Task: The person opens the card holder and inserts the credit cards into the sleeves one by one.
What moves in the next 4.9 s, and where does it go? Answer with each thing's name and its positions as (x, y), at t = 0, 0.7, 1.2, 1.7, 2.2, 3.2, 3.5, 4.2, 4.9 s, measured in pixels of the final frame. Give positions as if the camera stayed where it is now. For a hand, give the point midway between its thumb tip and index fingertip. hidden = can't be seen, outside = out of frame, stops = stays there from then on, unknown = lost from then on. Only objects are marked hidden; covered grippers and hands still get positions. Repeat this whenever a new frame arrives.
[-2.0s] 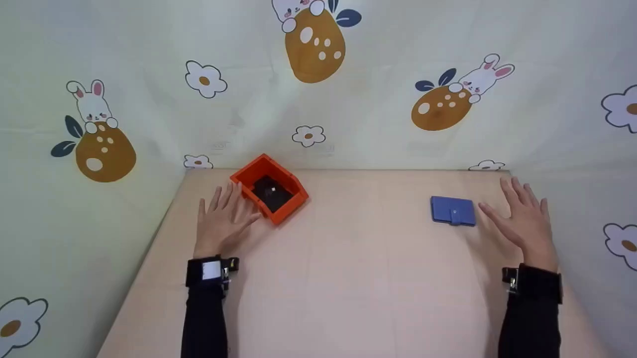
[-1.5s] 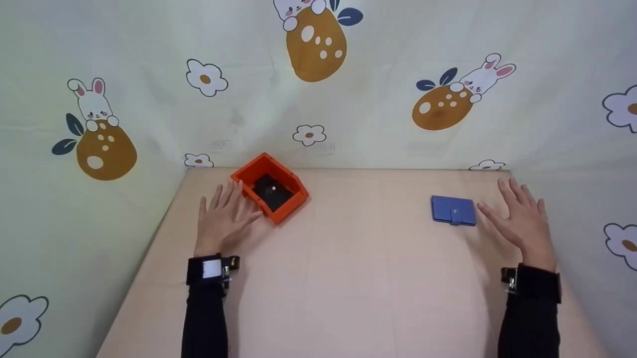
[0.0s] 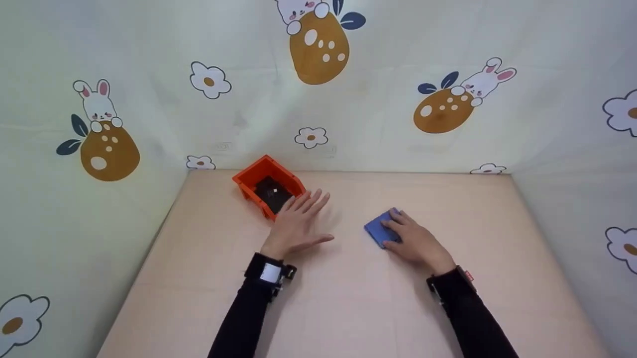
blue card holder: (383, 228) (358, 247) (359, 245) (359, 244) (359, 244) (361, 244) (360, 242) (350, 241) (350, 241)
left hand: (326, 219) (356, 246) (355, 246) (355, 245) (355, 245) (355, 245) (356, 240) (331, 241) (329, 247)
right hand: (380, 235) (354, 256) (357, 254) (358, 250) (358, 248) (387, 247) (387, 247) (389, 248) (394, 246)

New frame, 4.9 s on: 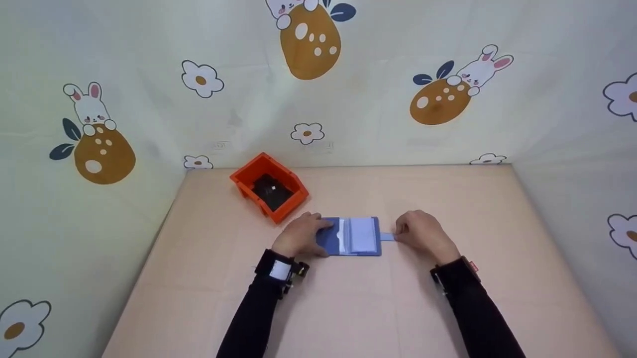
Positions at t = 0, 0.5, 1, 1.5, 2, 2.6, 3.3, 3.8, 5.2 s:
black credit card: (273, 194) (273, 194) (273, 194) (273, 194) (273, 194) (279, 199) (278, 194) (287, 189) (348, 227)
left hand: (328, 243) (337, 242) (338, 241) (334, 236) (278, 187) (270, 206) (277, 195) (289, 183) (345, 224)
right hand: (394, 240) (402, 238) (365, 237) (371, 239) stops

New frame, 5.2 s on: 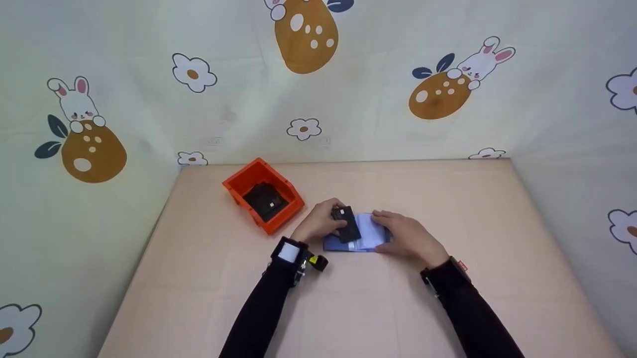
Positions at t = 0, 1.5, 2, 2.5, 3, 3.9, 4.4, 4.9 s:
black credit card: (346, 225) (370, 231) (371, 231) (371, 231) (362, 232) (339, 232) stops
left hand: (343, 221) (359, 231) (359, 232) (344, 234) (345, 232) (339, 233) (339, 234) unknown
right hand: (370, 236) (371, 236) (370, 236) (367, 233) (361, 228) (349, 240) (368, 236) (370, 237)

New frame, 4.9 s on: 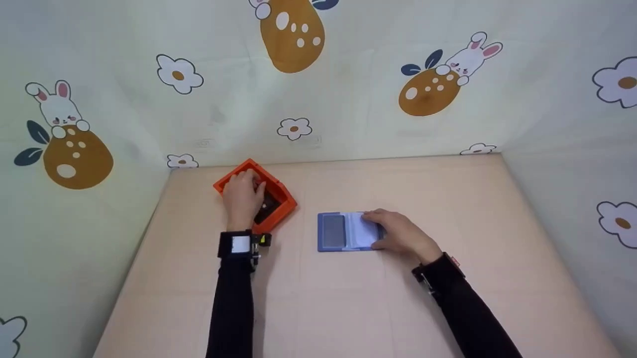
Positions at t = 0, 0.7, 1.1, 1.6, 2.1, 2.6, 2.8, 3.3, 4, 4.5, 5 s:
black credit card: (265, 206) (267, 200) (268, 198) (261, 191) (255, 187) (270, 186) (279, 188) (311, 198) (345, 216) (350, 219) (356, 224)
right hand: (363, 235) (363, 235) (363, 235) (363, 235) (363, 235) (363, 235) (363, 235) (363, 235) (363, 234) (361, 212) (359, 218)

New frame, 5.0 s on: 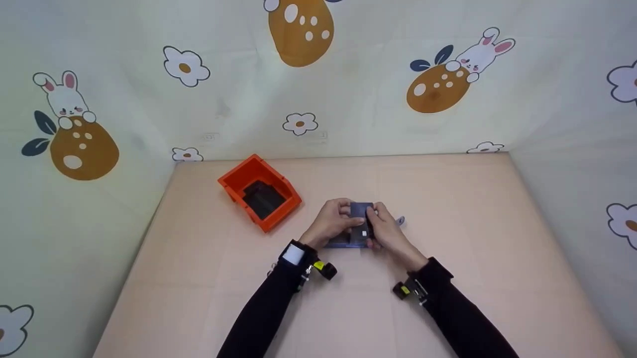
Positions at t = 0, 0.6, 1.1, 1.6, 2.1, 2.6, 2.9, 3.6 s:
black credit card: (361, 221) (368, 213) (372, 206) (364, 216) (360, 225) (358, 226) (355, 227) (341, 227)
left hand: (359, 218) (353, 213) (339, 231) stops
right hand: (363, 215) (370, 208) (374, 206) (365, 222) (362, 228) (359, 224) (357, 225) (346, 237)

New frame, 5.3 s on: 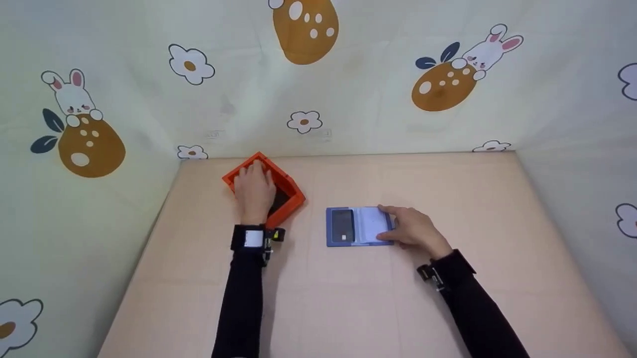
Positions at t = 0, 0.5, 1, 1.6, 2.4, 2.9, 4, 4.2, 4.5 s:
black credit card: (280, 198) (278, 194) (274, 180) (281, 180) (299, 186) (309, 186) (346, 214) (349, 215) (353, 220)

